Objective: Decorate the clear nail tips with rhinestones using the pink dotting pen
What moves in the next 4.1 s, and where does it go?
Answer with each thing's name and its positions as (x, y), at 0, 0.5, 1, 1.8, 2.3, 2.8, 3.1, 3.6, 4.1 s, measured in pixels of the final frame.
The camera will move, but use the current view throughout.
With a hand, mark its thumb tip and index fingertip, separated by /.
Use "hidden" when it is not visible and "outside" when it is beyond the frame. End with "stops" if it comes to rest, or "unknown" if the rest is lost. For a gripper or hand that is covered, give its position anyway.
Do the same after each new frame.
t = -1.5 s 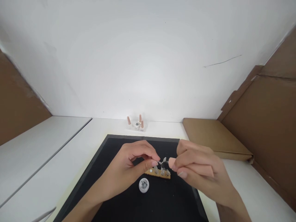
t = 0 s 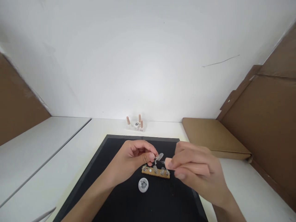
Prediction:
clear nail tip on small holder: (159, 158) (158, 155) (157, 151) (156, 151) (167, 155) (177, 195) (174, 199) (168, 202) (168, 202)
pink pen with dark applicator tip: (186, 166) (184, 163) (183, 159) (183, 157) (182, 137) (187, 137) (186, 137) (185, 138) (177, 145)
left hand: (158, 155)/(157, 157) (158, 152)/(157, 155) (156, 149)/(156, 151) (155, 150)/(155, 152) (165, 157)/(165, 157) (177, 197)/(179, 201) (168, 199)/(174, 201) (161, 210)/(168, 209) (141, 195)/(139, 182)
right hand: (172, 167)/(170, 169) (172, 161)/(170, 167) (171, 159)/(169, 162) (170, 152)/(169, 159) (174, 133)/(174, 142) (180, 134)/(182, 145) (180, 134)/(183, 146) (178, 135)/(182, 146) (169, 144)/(171, 153)

